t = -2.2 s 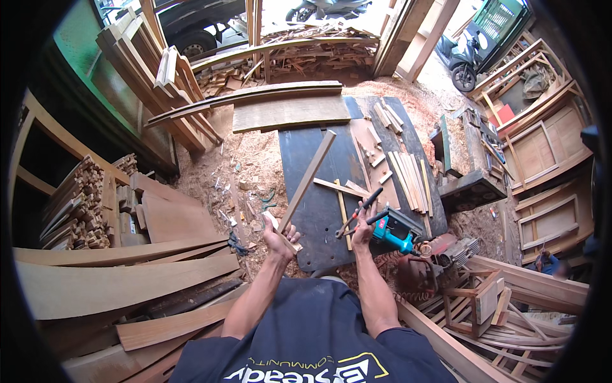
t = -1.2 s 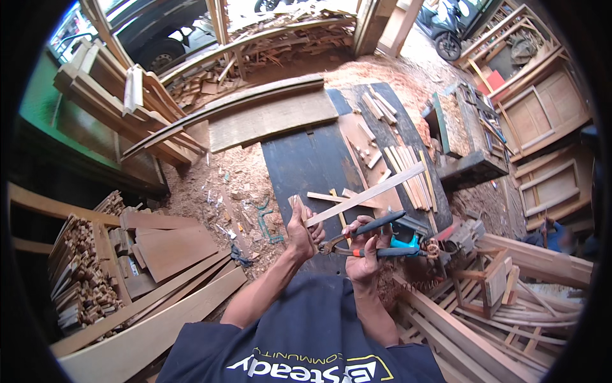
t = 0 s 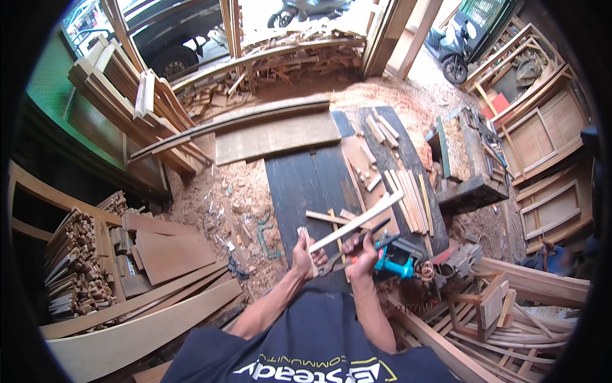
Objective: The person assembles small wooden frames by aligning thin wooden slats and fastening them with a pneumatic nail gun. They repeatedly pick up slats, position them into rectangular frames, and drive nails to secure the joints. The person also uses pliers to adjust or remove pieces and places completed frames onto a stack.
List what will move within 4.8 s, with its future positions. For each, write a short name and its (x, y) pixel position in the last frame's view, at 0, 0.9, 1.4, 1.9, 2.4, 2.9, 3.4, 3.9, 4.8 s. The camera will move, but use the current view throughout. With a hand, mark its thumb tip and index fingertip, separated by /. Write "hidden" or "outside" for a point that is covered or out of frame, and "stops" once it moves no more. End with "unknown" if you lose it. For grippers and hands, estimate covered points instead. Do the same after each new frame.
T-shaped wooden slat assembly: (348, 228) (303, 268) (309, 262) (312, 260) (290, 268) (293, 272) (291, 265) (291, 265) (303, 269)
pincers with black and orange handles: (350, 257) (312, 275) (311, 264) (305, 247) (317, 248) (336, 262) (333, 274) (336, 310) (319, 289)
left hand: (299, 231)/(310, 246) (295, 252)/(287, 244) (291, 250)/(286, 241) (291, 252)/(287, 243) (291, 254)/(285, 246) (292, 253)/(286, 250) (289, 277)/(283, 270) (325, 313)/(329, 302) (301, 253)/(286, 245)
right hand: (371, 231)/(362, 233) (310, 271)/(313, 264) (317, 251)/(320, 248) (302, 233)/(304, 231) (318, 230)/(318, 223) (345, 267)/(357, 235) (352, 293)/(353, 264) (345, 304)/(348, 280) (320, 292)/(330, 267)

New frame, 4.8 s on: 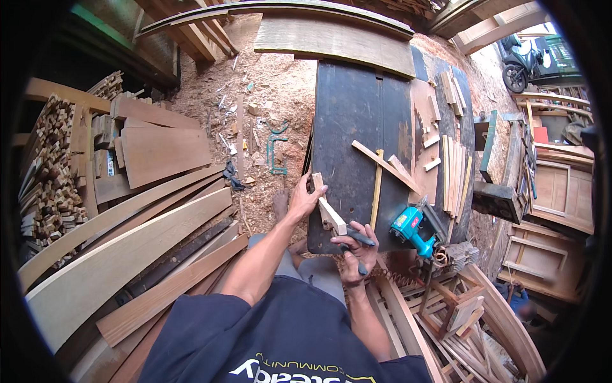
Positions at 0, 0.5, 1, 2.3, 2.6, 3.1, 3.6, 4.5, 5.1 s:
T-shaped wooden slat assembly: (329, 211) (331, 212) (338, 213) (328, 211) (323, 212) (330, 217) (335, 216) (339, 218) (346, 218)
pincers with black and orange handles: (348, 247) (342, 245) (345, 212) (371, 218) (368, 201) (348, 173) (328, 162) (328, 177) (340, 193)
left hand: (327, 187)/(309, 171) (327, 187)/(310, 172) (327, 189)/(307, 170) (324, 192)/(306, 177) (326, 192)/(314, 186) (327, 193)/(310, 189) (330, 195)/(312, 190) (330, 193)/(321, 169) (330, 192)/(328, 173)
right hand: (350, 252)/(369, 224) (338, 257)/(352, 235) (349, 207)/(350, 198) (377, 229)/(393, 202) (382, 212)/(400, 182) (364, 180)/(379, 148) (339, 163)/(352, 127) (338, 201)/(354, 166) (359, 208)/(373, 201)

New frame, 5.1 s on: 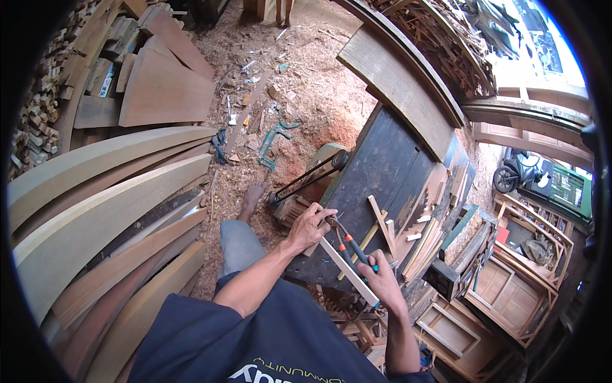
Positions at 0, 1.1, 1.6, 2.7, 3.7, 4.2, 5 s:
T-shaped wooden slat assembly: (343, 267) (348, 268) (342, 267) (353, 253) (369, 326) (370, 327) (375, 322)
pincers with black and orange handles: (347, 243) (353, 236) (347, 249) (396, 273) (417, 316) (412, 315) (405, 322)
left hand: (329, 228)/(335, 212) (331, 231)/(332, 208) (330, 231)/(327, 203) (334, 200)/(327, 181) (417, 278)/(444, 254) (423, 273)/(440, 252) (419, 280)/(391, 249)
right hand: (360, 265)/(372, 263) (368, 259)/(357, 243) (351, 270)/(349, 262) (379, 298)/(389, 275) (400, 347)/(405, 319) (392, 347)/(399, 316) (383, 354)/(385, 328)

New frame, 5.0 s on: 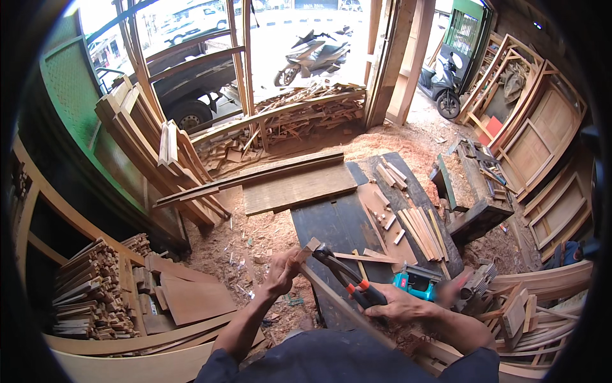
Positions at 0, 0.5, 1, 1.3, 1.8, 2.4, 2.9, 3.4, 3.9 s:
T-shaped wooden slat assembly: (338, 301) (355, 309) (368, 324) (370, 335) (371, 334) (374, 331) (374, 323) (384, 313) (380, 339)
pincers with black and orange handles: (354, 283) (356, 287) (359, 305) (359, 318) (359, 320) (359, 322) (349, 320) (350, 312) (378, 314)
left hand: (292, 260)/(301, 263) (294, 271)/(313, 278) (305, 293)/(326, 298) (311, 307)/(329, 315) (315, 305)/(331, 313) (315, 304)/(332, 313) (313, 298)/(332, 305) (318, 292)/(340, 302) (328, 299)/(332, 317)
right hand: (364, 312)/(355, 299) (372, 313)/(355, 296) (378, 306)/(358, 319) (374, 319)/(358, 334) (375, 321)/(355, 337) (367, 321)/(346, 331) (359, 322)/(340, 323) (365, 315)/(345, 316) (391, 335)/(370, 314)

